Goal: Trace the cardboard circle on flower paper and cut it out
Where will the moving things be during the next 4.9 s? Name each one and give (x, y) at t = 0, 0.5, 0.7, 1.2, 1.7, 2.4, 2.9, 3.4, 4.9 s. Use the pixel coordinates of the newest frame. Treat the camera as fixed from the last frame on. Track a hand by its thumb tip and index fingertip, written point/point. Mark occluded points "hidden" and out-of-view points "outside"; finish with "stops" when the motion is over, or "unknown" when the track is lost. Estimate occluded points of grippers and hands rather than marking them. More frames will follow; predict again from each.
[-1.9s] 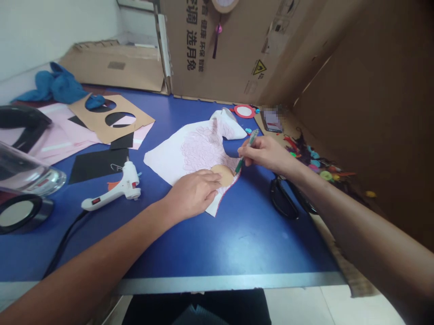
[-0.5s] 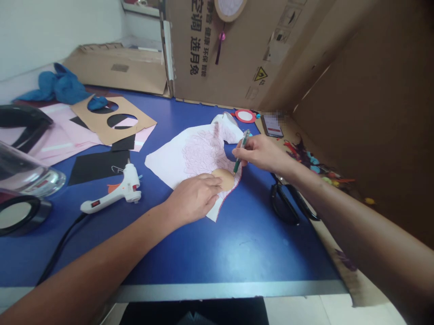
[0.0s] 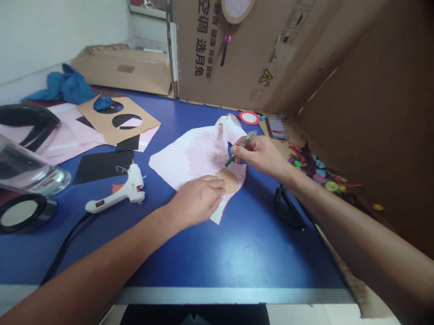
green pen: (239, 151) (243, 154) (248, 156) (258, 170) (262, 183) (262, 200) (262, 209) (262, 197) (259, 155)
right hand: (232, 149)/(237, 163) (235, 153)/(240, 168) (239, 155)/(242, 168) (249, 170)/(247, 173) (253, 184)/(249, 183) (252, 201)/(250, 197) (251, 209)/(249, 206) (250, 194)/(248, 198) (248, 154)/(253, 165)

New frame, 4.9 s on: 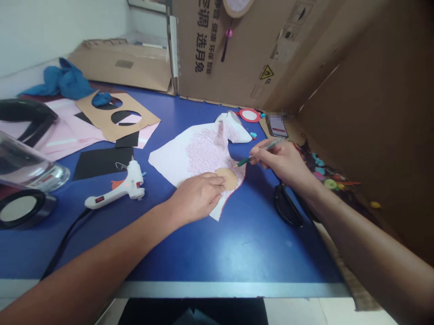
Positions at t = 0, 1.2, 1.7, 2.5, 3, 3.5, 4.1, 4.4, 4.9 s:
green pen: (259, 153) (266, 194) (238, 179) (241, 174) (248, 168) (250, 164) (254, 162) (262, 161) (268, 160)
brown cardboard circle: (227, 180) (227, 180) (227, 180) (228, 182) (229, 181) (229, 183) (229, 184) (232, 178) (246, 173)
left hand: (220, 193)/(227, 192) (219, 193)/(227, 191) (219, 194)/(227, 196) (205, 179)/(215, 178) (207, 183)/(214, 185) (209, 185)/(216, 182) (216, 189)/(220, 180) (214, 177)/(216, 176) (222, 175)/(222, 161)
right hand: (248, 152)/(253, 162) (256, 193)/(253, 192) (249, 189)/(226, 185) (239, 180)/(230, 181) (241, 176)/(235, 169) (240, 176)/(238, 165) (241, 172)/(241, 158) (244, 167)/(248, 155) (249, 165)/(255, 152)

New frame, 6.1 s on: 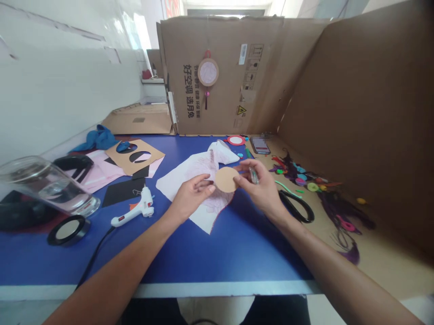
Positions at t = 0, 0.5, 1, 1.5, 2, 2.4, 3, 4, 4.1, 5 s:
green pen: (252, 171) (241, 174) (236, 177) (236, 176) (226, 187) (216, 177) (275, 158) (268, 163) stops
brown cardboard circle: (227, 180) (210, 186) (177, 156) stops
left hand: (215, 187)/(212, 177) (207, 183)/(205, 186) (178, 158)/(175, 152) (188, 149)/(183, 145) (233, 179)/(228, 185) (223, 174)/(217, 178) (212, 176)/(210, 175) (213, 185)/(217, 183) (215, 187)/(220, 186) (219, 193)/(223, 189)
right hand: (235, 176)/(241, 165) (232, 181)/(229, 175) (231, 187)/(225, 182) (232, 186)/(224, 179) (222, 198)/(216, 192) (222, 196)/(215, 193) (272, 167)/(266, 162) (252, 176)/(244, 172) (248, 178)/(240, 174) (279, 194)/(276, 183)

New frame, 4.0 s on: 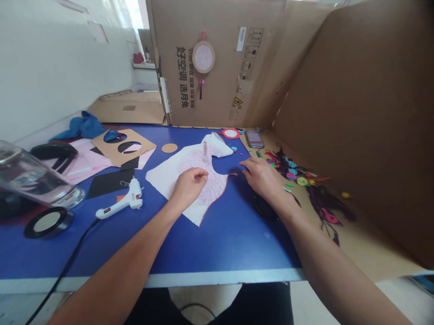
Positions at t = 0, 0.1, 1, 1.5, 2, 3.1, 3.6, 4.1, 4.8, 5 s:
pink flower-patterned paper: (192, 168) (192, 168) (192, 168) (192, 168) (192, 168) (192, 168) (192, 168) (192, 168) (192, 168) (200, 174)
large black-handled scissors: (263, 200) (263, 200) (263, 200) (266, 191) (264, 192) (220, 171) (254, 157) (253, 158) (270, 150) (274, 149)
left hand: (204, 178)/(209, 177) (207, 180)/(212, 179) (210, 187)/(215, 182) (207, 182)/(212, 180) (207, 182)/(213, 181) (212, 167)/(216, 174) (201, 171)/(205, 169) (203, 173)/(206, 171) (210, 154)/(213, 148) (223, 149)/(224, 144)
right hand: (244, 170)/(237, 166) (240, 172)/(233, 168) (269, 187)/(267, 177) (268, 197)/(270, 184) (273, 201)/(269, 186) (215, 184)/(209, 177) (248, 158)/(249, 149) (252, 152)/(244, 152) stops

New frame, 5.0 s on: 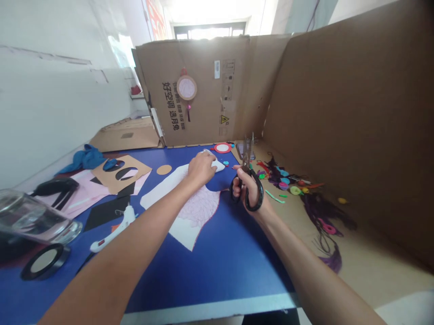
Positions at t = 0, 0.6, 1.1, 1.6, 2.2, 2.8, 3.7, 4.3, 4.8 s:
large black-handled scissors: (246, 172) (248, 171) (246, 172) (245, 172) (245, 171) (243, 175) (240, 175) (236, 178) (235, 178)
left hand: (214, 167)/(215, 161) (207, 152)/(208, 153) (199, 147)/(198, 148) (206, 165)/(210, 164) (205, 161)/(206, 156) (188, 188)/(195, 182) (189, 191)/(198, 185) stops
right hand: (238, 168)/(234, 168) (239, 167)/(235, 167) (237, 170)/(234, 169) (237, 170)/(233, 169) (237, 170)/(234, 169) (233, 173)/(233, 172) (229, 177)/(230, 173) (224, 181)/(226, 175) (224, 182)/(226, 176)

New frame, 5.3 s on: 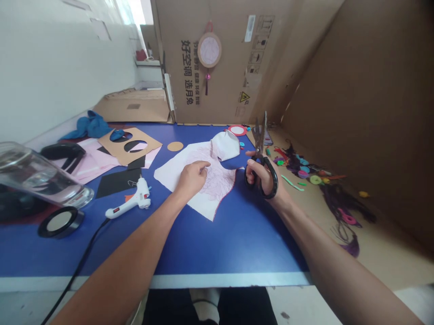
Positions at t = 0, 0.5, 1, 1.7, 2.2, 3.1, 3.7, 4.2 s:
left hand: (203, 170)/(212, 165) (202, 170)/(212, 165) (208, 174)/(214, 163) (226, 197)/(217, 170) (204, 171)/(199, 158) (209, 175)/(202, 164) (213, 177)/(206, 164) (220, 179)/(213, 165)

